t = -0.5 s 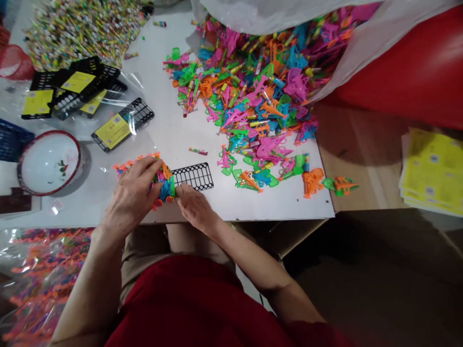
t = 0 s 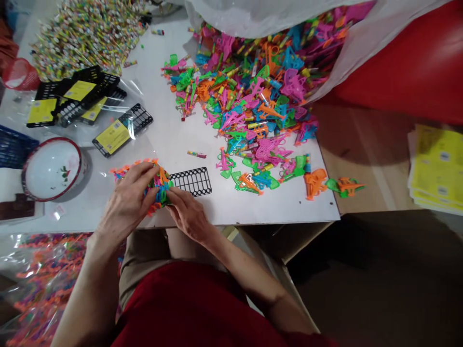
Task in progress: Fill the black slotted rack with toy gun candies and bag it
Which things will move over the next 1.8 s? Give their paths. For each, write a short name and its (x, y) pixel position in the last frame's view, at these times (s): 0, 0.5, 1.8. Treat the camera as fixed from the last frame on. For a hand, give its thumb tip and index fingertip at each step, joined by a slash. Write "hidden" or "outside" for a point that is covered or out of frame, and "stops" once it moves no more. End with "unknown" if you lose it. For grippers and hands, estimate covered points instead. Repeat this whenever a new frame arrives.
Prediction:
left hand: (159, 185)/(163, 167) (166, 192)/(161, 168) (165, 191)/(162, 168)
right hand: (171, 205)/(165, 190) (171, 211)/(159, 199) (180, 173)/(172, 175)

